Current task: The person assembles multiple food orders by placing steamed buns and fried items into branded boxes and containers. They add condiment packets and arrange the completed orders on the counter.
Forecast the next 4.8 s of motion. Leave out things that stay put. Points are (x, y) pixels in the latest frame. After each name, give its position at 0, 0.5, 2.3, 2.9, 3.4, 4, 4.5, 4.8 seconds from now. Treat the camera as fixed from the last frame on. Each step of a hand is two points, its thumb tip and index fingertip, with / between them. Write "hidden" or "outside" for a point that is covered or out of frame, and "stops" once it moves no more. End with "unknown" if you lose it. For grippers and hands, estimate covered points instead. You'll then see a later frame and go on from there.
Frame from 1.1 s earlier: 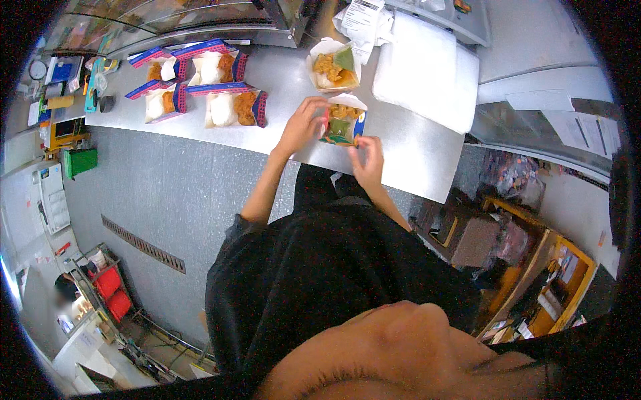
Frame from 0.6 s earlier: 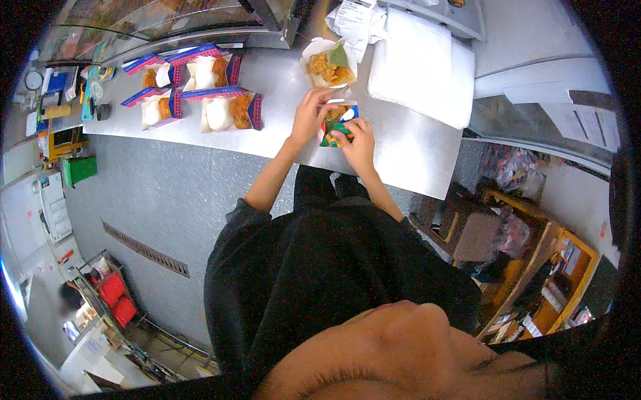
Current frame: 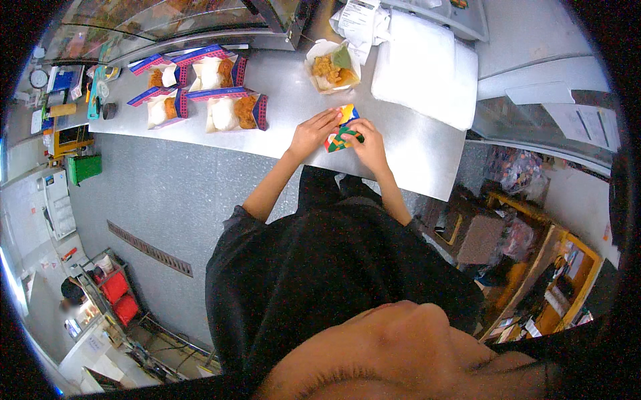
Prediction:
clear packet of green sauce: (342, 58) (342, 58) (342, 58) (342, 58) (342, 58) (342, 58) (332, 69) (336, 74)
left hand: (334, 129)/(341, 114) (333, 121)/(334, 119) (333, 126)/(334, 122) (330, 117)/(331, 115) (336, 122)/(336, 118) (323, 118)/(325, 118) (319, 86)/(310, 76) (319, 87)/(310, 76)
right hand: (344, 135)/(351, 132) (340, 129)/(347, 126) (337, 130)/(345, 128) (334, 121)/(340, 122) (344, 117)/(349, 121) (360, 98)/(372, 105) (340, 81)/(334, 78) (364, 88)/(352, 87)

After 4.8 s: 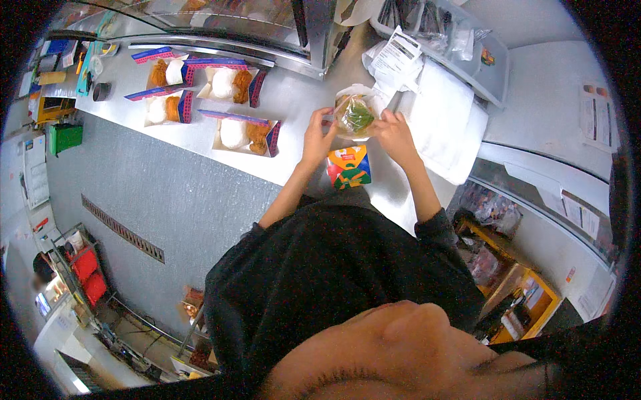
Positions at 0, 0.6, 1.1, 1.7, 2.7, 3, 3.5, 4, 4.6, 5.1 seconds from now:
left hand: (337, 123)/(330, 110) (337, 123)/(331, 109) (336, 116)/(330, 107) (353, 128)/(351, 118) (345, 120)/(344, 112) (342, 116)/(342, 113) (342, 117)/(341, 113) (341, 115)/(339, 113) (341, 115)/(342, 113) (342, 120)/(345, 114)
right hand: (380, 134)/(369, 130) (370, 129)/(370, 126) (391, 112)/(390, 110) (361, 111)/(378, 88) (349, 121)/(359, 114) (348, 121)/(354, 115) (347, 119)/(353, 115) (346, 120)/(351, 114) (349, 108)/(356, 110) (351, 106)/(365, 101)

